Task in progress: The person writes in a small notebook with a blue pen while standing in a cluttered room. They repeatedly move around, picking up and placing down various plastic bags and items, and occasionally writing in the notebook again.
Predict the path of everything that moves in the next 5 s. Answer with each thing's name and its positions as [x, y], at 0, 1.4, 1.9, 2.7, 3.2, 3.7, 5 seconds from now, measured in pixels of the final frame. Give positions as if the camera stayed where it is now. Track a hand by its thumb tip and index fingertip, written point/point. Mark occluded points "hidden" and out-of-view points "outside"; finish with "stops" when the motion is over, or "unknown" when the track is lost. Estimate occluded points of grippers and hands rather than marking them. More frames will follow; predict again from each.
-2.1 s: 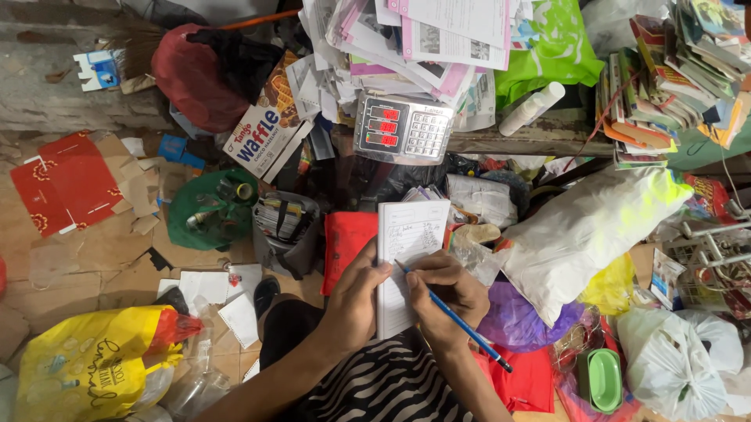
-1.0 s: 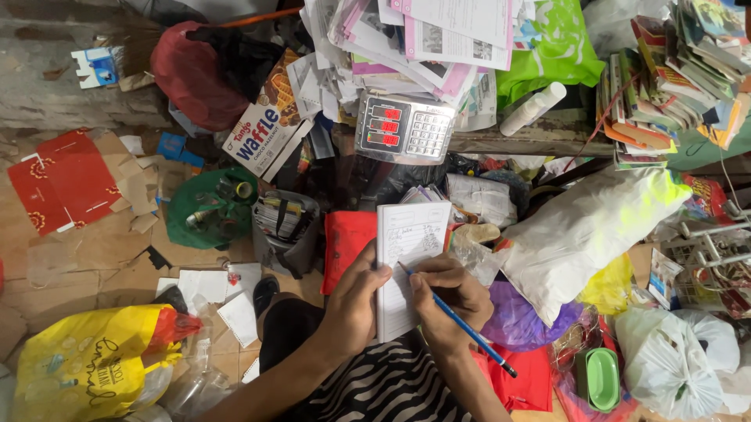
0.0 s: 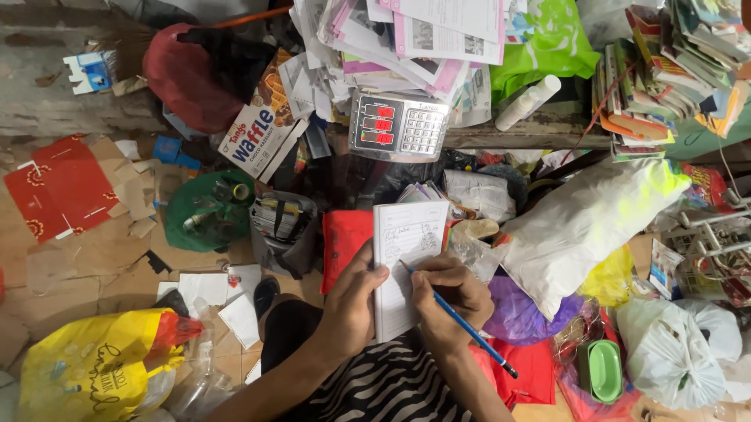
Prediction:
small white notebook: [408, 270] [393, 273] [392, 273] [392, 273] [393, 275] [393, 274] [386, 274]
left hand: [379, 271]/[399, 240] [392, 275]/[391, 248] [389, 277]/[388, 251] [390, 278]/[388, 252] [390, 281]/[390, 250] [389, 281]/[389, 254] [382, 277]/[381, 248]

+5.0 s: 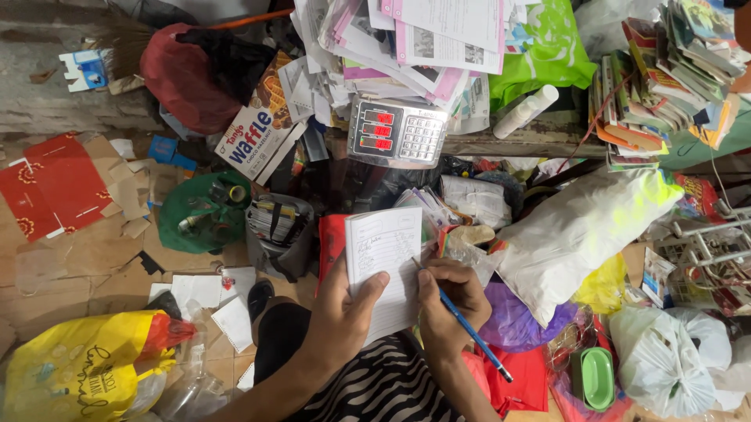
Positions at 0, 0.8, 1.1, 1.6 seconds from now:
small white notebook: [385, 274] [378, 275] [376, 281] [330, 315]
blue pen: [462, 321] [459, 320] [453, 280] hidden
left hand: [381, 278]/[380, 248] [375, 276]/[375, 252] [373, 283]/[379, 270] [328, 308]/[330, 301]
right hand: [424, 274]/[433, 276] [419, 275]/[426, 276] [427, 260]/[426, 254] [345, 357]/[335, 330]

